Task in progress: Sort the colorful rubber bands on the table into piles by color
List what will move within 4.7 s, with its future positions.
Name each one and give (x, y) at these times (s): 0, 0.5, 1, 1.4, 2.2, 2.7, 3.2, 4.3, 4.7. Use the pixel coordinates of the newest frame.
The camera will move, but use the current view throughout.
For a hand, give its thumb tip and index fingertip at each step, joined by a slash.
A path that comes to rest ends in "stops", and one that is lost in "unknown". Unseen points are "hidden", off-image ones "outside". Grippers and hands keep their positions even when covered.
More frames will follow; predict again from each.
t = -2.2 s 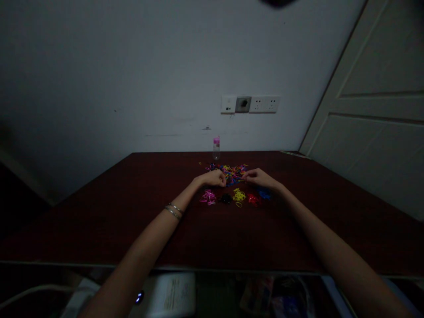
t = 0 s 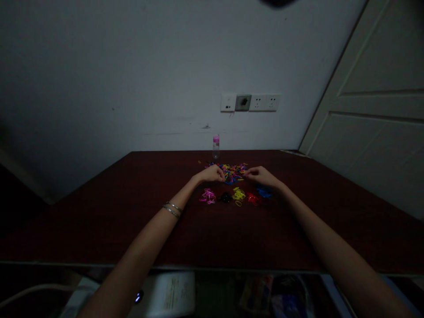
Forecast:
left hand: (222, 181)/(224, 183) (248, 181)/(250, 182) (240, 167)/(241, 168) (203, 161)/(206, 163) (203, 162)/(205, 166) (205, 163)/(207, 167) (205, 162)/(207, 167) (219, 178)/(219, 178) (216, 177)/(216, 177)
right hand: (246, 178)/(244, 178) (255, 168)/(252, 169) (250, 171)/(247, 171) (242, 181)/(239, 180) (240, 181)/(236, 181) (251, 176)/(250, 176) (256, 181)/(255, 181) stops

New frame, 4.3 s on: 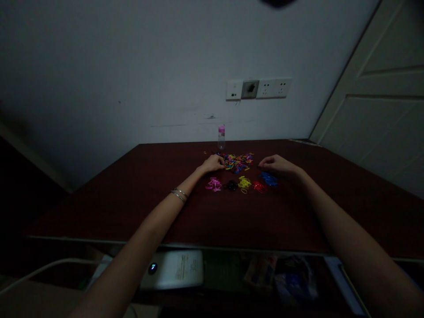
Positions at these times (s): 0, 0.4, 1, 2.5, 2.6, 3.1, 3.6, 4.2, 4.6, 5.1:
left hand: (224, 168)/(224, 167) (221, 166)/(221, 167) (221, 167)/(220, 165) (227, 158)/(227, 161) (223, 157)/(223, 160) (216, 152)/(216, 156) (212, 161)/(212, 163) (214, 167)/(214, 167) (213, 167)/(213, 169) (213, 176)/(213, 177)
right hand: (261, 168)/(260, 168) (261, 168)/(260, 168) (260, 168)/(260, 168) (251, 170)/(246, 168) (252, 169)/(246, 166) (251, 169)/(244, 167) (250, 171)/(246, 171) (250, 172)/(246, 172) (251, 170)/(248, 170) (250, 167)/(247, 167)

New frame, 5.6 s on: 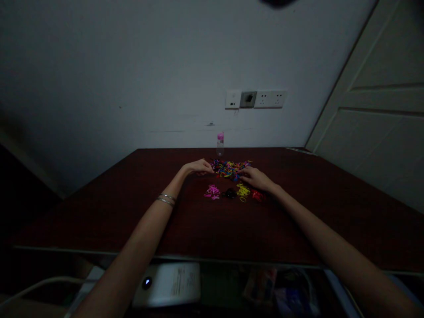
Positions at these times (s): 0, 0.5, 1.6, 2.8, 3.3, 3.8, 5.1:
right hand: (241, 178)/(238, 174) (240, 176)/(240, 177) (268, 179)/(265, 179) (265, 178)/(263, 178) (264, 178)/(264, 179) (264, 178)/(264, 179) (260, 173)/(258, 174)

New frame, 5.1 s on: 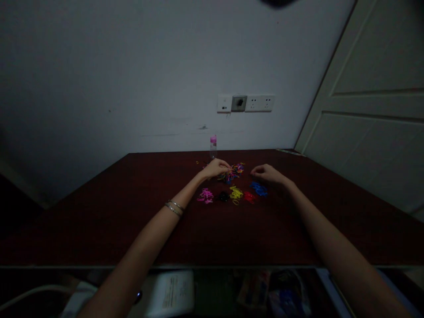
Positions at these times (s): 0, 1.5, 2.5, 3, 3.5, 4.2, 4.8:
left hand: (231, 171)/(231, 171) (208, 167)/(208, 169) (207, 169)/(208, 171) (207, 170)/(208, 171) (211, 174)/(210, 175) (207, 179)/(208, 180) (230, 190)/(232, 191)
right hand: (253, 176)/(251, 176) (238, 176)/(236, 177) (248, 181)/(247, 178) (229, 192)/(225, 191) (240, 178)/(237, 177) (246, 176)/(243, 175) (248, 174)/(244, 174)

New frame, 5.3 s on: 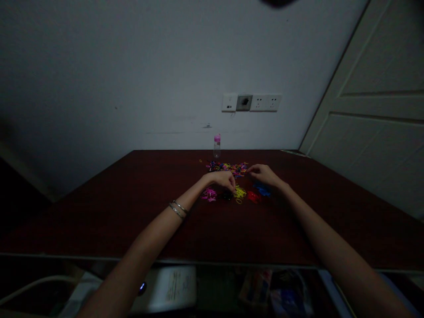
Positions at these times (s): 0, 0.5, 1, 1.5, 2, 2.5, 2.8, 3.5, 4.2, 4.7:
left hand: (234, 193)/(234, 192) (235, 193)/(237, 193) (237, 192)/(239, 191) (232, 198)/(231, 192) (229, 201)/(232, 195) (229, 203)/(231, 200) (231, 189)/(230, 189) (198, 161)/(199, 165) stops
right hand: (251, 174)/(247, 173) (251, 170)/(247, 169) (252, 197)/(247, 189) (253, 198)/(251, 197) (258, 201)/(257, 202) (258, 204)/(256, 202) (256, 197)/(253, 194) (261, 191)/(253, 184) (264, 193)/(255, 187) (260, 187)/(255, 180)

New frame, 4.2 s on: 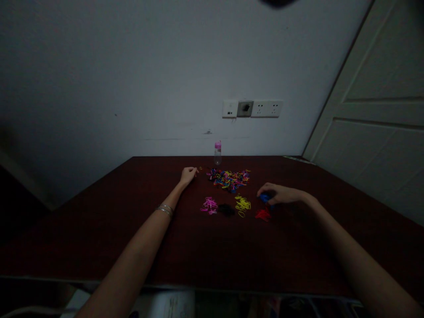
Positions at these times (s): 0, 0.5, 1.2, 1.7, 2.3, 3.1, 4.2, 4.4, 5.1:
left hand: (197, 168)/(198, 173) (196, 168)/(198, 173) (197, 169)/(198, 174) (197, 169)/(198, 174) (197, 170)/(199, 174) (216, 168)/(216, 172) (235, 184)/(236, 181) (234, 183)/(234, 184) (236, 178)/(236, 177)
right hand: (269, 204)/(259, 197) (264, 198)/(258, 190) (246, 187)/(242, 186) (238, 189)/(234, 190) (236, 184)/(236, 186) (240, 175)/(241, 176) (236, 177)/(236, 179) stops

